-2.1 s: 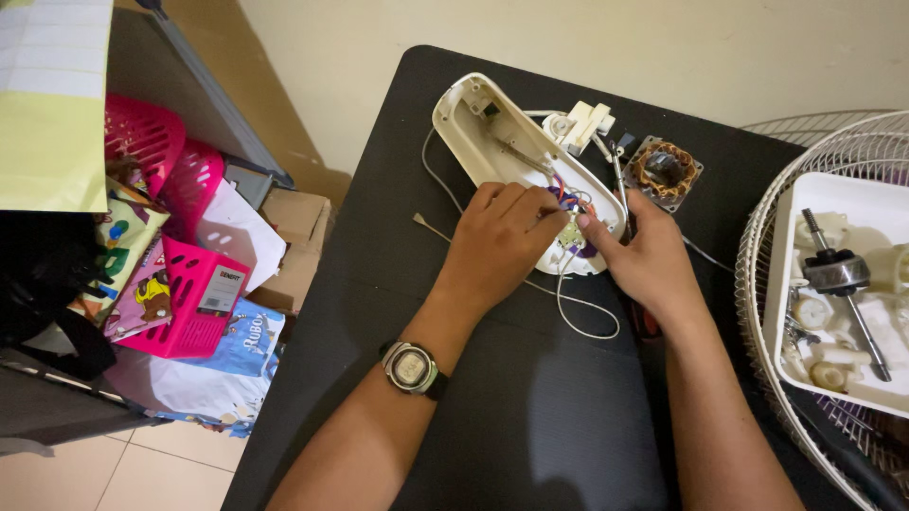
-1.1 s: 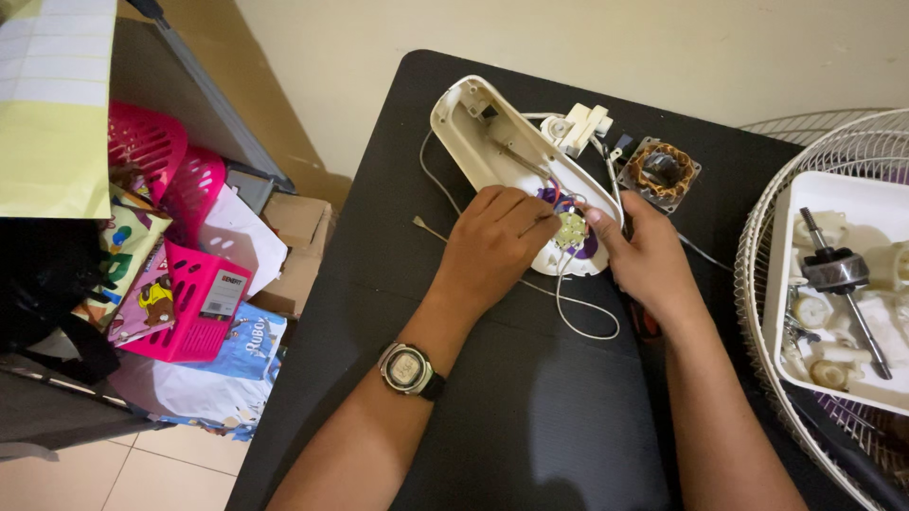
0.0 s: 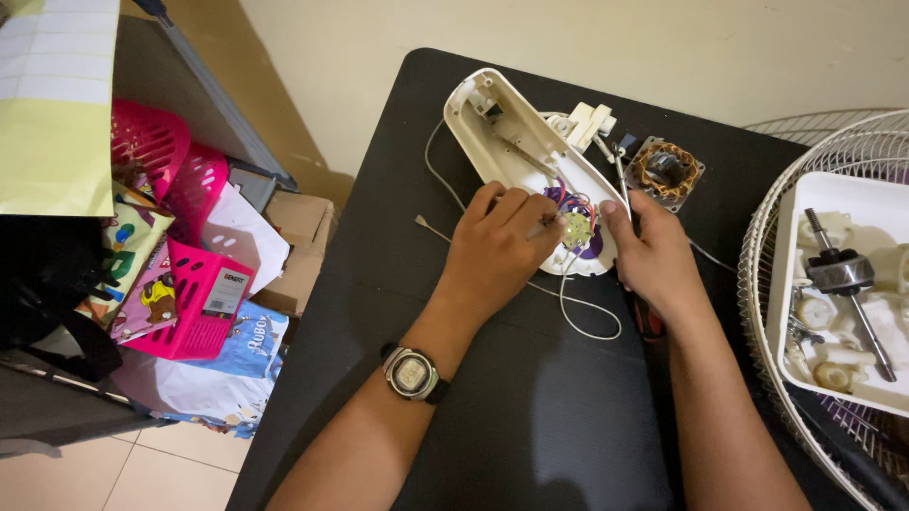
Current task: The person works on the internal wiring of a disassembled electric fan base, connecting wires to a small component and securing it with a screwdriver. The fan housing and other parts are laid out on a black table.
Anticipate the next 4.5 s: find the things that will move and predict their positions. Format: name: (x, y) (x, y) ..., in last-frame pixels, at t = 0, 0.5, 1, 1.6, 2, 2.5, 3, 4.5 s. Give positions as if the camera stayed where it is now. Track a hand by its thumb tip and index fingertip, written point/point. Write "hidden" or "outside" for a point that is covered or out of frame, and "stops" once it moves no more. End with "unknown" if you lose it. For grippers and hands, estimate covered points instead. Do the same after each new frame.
white plastic fan base housing: (535, 168) (550, 162) (552, 159) (554, 157) (550, 159) (553, 162) (538, 172) (526, 189)
red and black screwdriver: (638, 257) (637, 261) (637, 264) (641, 263) (661, 255) (643, 295) (640, 340) (600, 326)
left hand: (552, 231)/(556, 225) (565, 228)/(559, 224) (568, 239)/(569, 220) (548, 267)/(538, 179) (550, 251)/(533, 183) (553, 252)/(542, 189) (548, 248)/(537, 236) (566, 262)/(554, 241)
right hand: (606, 203)/(603, 209) (609, 208)/(600, 227) (608, 212)/(595, 228) (613, 206)/(604, 220) (655, 223)/(645, 201) (622, 299)/(623, 252) (612, 302)/(608, 261) (589, 298)/(587, 259)

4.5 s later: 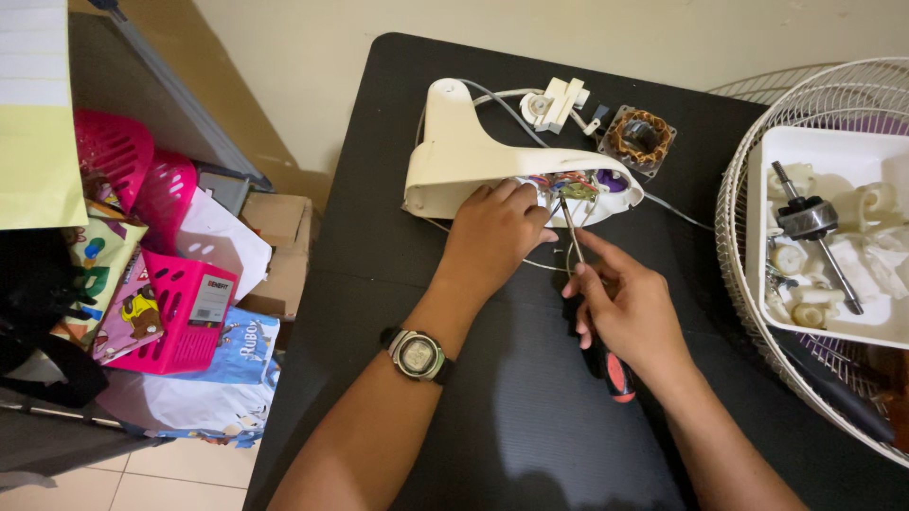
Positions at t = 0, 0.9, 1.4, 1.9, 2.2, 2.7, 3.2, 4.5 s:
white plastic fan base housing: (508, 170) (514, 168) (535, 160) (537, 174) (538, 173) (532, 178) stops
red and black screwdriver: (591, 298) (592, 291) (598, 278) (617, 266) (624, 253) (624, 278) (622, 278) (619, 270)
left hand: (554, 239)/(539, 219) (553, 242)/(543, 217) (576, 169)/(575, 112) (587, 178)/(562, 135) (587, 164)/(569, 132) stops
right hand: (579, 272)/(573, 235) (581, 254)/(576, 224) (591, 248)/(582, 237) (609, 251)/(608, 238) (614, 243)/(615, 225) (610, 236)/(587, 235) (602, 248)/(591, 238) (597, 218)/(597, 226)

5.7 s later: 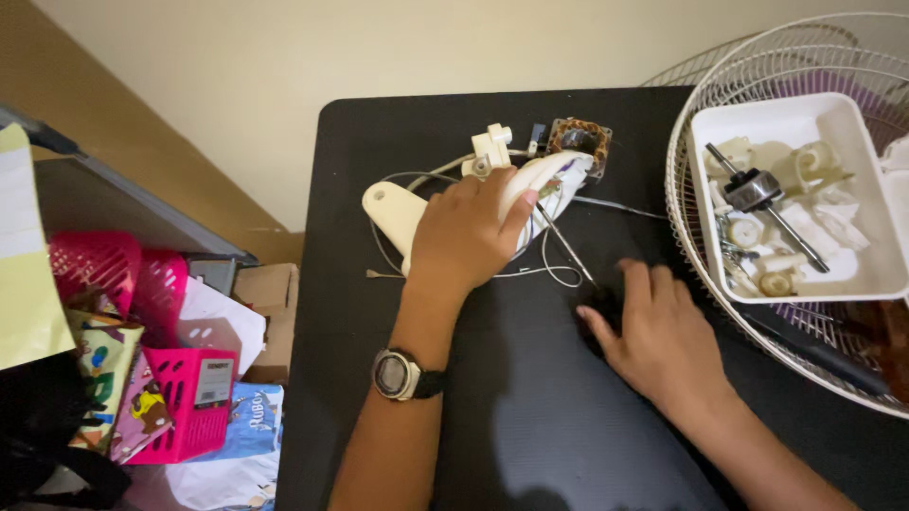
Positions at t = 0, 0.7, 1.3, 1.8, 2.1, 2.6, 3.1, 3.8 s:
white plastic fan base housing: (480, 213) (480, 216) (479, 222) (472, 231) (471, 230) (467, 226) (471, 226) (462, 223)
red and black screwdriver: (595, 287) (607, 283) (601, 282) (589, 278) (591, 275) (586, 275) stops
left hand: (532, 195)/(509, 171) (532, 192)/(511, 172) (513, 217)/(508, 175) (489, 236)/(500, 195) (488, 239)/(496, 196) stops
right hand: (587, 312)/(625, 268) (618, 286)/(601, 290) (609, 274)/(608, 298) (590, 284)/(589, 263) (597, 280)/(599, 279) (598, 270)/(590, 287) (598, 269)/(582, 277) (597, 258)/(571, 274)

